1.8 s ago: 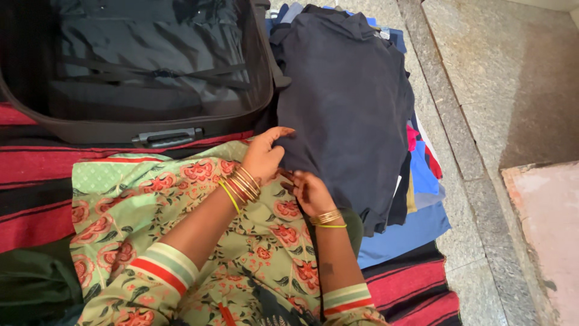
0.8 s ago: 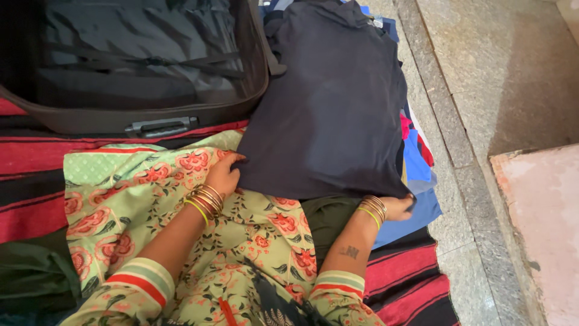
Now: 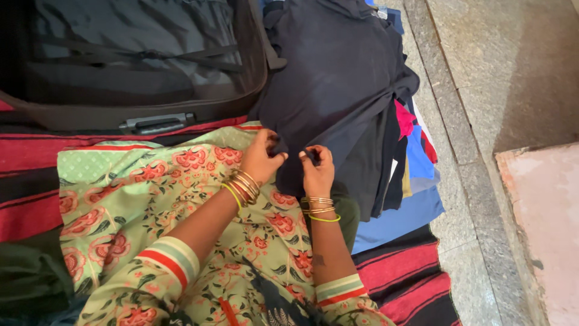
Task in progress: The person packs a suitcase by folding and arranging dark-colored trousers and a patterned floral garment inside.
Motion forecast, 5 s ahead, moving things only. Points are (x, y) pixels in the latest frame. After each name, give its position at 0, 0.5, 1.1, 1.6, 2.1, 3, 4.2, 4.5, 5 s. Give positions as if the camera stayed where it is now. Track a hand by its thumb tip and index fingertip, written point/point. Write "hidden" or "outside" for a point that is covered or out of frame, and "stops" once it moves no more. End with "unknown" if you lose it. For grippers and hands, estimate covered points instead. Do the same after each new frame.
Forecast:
dark navy T-shirt: (333, 86) (336, 86) (334, 85) (335, 85) (335, 84) (337, 84) (336, 97) (304, 113) (291, 130)
left hand: (285, 154)/(274, 134) (290, 155)/(290, 147) (287, 150)/(287, 144) (290, 154)/(292, 146) (284, 162)/(294, 149) (292, 156)/(293, 150) (261, 132)/(269, 118) (205, 165)/(212, 150) (188, 187)/(197, 173)
right hand: (303, 153)/(309, 151) (298, 156)/(300, 150) (296, 156)/(301, 149) (300, 154)/(302, 149) (296, 157)/(301, 148) (293, 163)/(311, 155) (386, 200)/(388, 186) (288, 221)/(277, 212) (251, 254)/(248, 244)

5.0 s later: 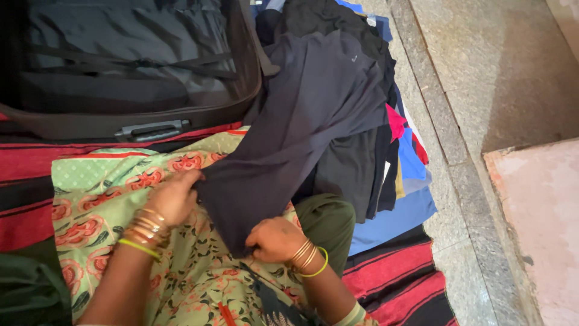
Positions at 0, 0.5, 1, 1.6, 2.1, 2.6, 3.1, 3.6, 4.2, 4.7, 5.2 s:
dark navy T-shirt: (291, 134) (285, 142) (289, 141) (303, 142) (286, 138) (279, 142) (276, 142) (277, 126) (276, 135) (264, 150) (269, 155)
left hand: (191, 191)/(200, 177) (170, 219)/(181, 208) (172, 212)/(185, 203) (194, 212)/(203, 203) (200, 211)/(208, 203) (199, 212)/(208, 203) (190, 213)/(202, 200) (215, 199)/(224, 187) (199, 206)/(213, 196) (165, 233)/(179, 223) (220, 190)/(213, 182)
right hand: (255, 256)/(251, 247) (332, 139)/(330, 136) (372, 125)/(381, 128) (443, 131)/(440, 135) (382, 63)/(396, 56) (337, 105)/(338, 102) (294, 141)/(305, 152) (220, 216)/(239, 197) (295, 236)/(290, 220) (237, 252)/(234, 238) (266, 131)/(259, 126)

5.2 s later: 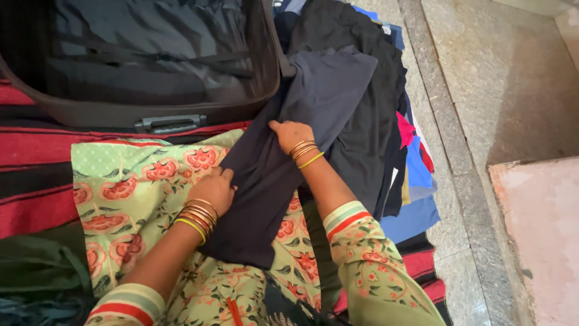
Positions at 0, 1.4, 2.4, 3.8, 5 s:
dark navy T-shirt: (282, 154) (277, 144) (280, 141) (286, 137) (296, 116)
left hand: (234, 186)/(227, 179) (224, 182)/(218, 176) (228, 182)/(221, 175) (224, 185)/(217, 180) (227, 170)/(223, 156)
right hand: (280, 130)/(273, 126) (307, 65)/(291, 45) (313, 41)/(313, 30) (356, 53)/(366, 34) (358, 27)/(365, 21)

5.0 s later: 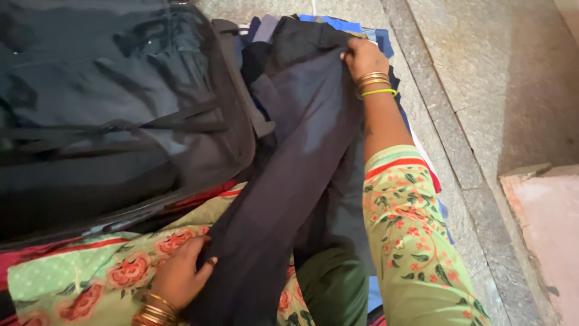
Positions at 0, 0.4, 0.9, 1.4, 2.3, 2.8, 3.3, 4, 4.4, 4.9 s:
dark navy T-shirt: (285, 177) (279, 179) (279, 178) (277, 177) (283, 173) (278, 178) (269, 182) (271, 181) (268, 188) (269, 199)
left hand: (213, 260)/(207, 241) (213, 259)/(210, 234) (213, 260)/(211, 233) (212, 266)/(209, 237) (206, 275)/(187, 249) (198, 285)/(186, 261) (195, 282)/(184, 246) (193, 275)/(198, 263) (181, 283)/(191, 259) (165, 319)/(186, 305)
right hand: (343, 57)/(349, 48) (318, 89)/(322, 79) (264, 103)/(272, 97) (278, 81)/(273, 80) (274, 221)/(280, 216) (246, 285)/(255, 271) (220, 311)/(227, 287) (258, 292)/(259, 274) (286, 300)/(280, 287) outside

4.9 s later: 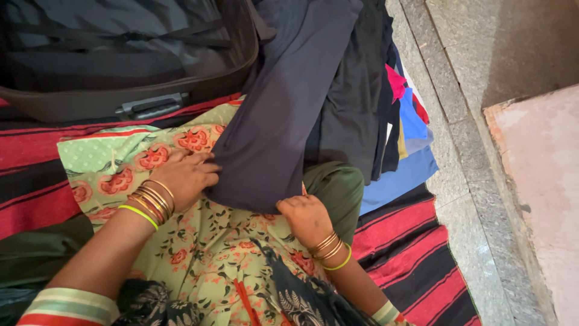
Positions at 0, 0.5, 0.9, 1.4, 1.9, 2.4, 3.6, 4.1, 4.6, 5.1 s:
dark navy T-shirt: (285, 95) (281, 107) (278, 117) (280, 117) (281, 115) (283, 108) (279, 113) (288, 101) stops
left hand: (198, 189)/(213, 182) (194, 211)/(210, 200) (219, 183)/(216, 172) (223, 148)/(217, 146) (240, 194)/(235, 171) (207, 211)/(217, 198) (186, 209)/(205, 195) (206, 155)/(205, 140) (217, 144)/(208, 127) (216, 182)/(230, 153)
right hand: (287, 212)/(280, 207) (293, 220)/(287, 211) (285, 233)/(276, 228) (284, 235)/(277, 229) (287, 234)/(280, 226) (297, 218)/(289, 208) (282, 222)/(273, 216) (295, 177)/(302, 169) (292, 182)/(297, 183) (280, 199)/(293, 186)

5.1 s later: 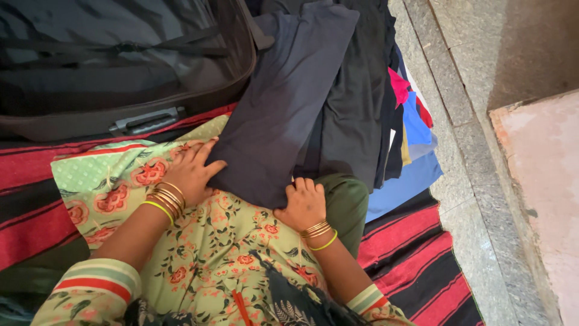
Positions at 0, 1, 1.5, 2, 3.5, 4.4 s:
left hand: (211, 192)/(224, 163) (198, 181)/(202, 170) (191, 183)/(202, 171) (211, 142)/(209, 136) (213, 157)/(221, 142) (216, 161)/(219, 140)
right hand: (277, 209)/(289, 194) (295, 206)/(291, 197) (296, 205)/(288, 196) (299, 160)/(300, 165) (292, 174)/(292, 170) (286, 182)/(290, 174)

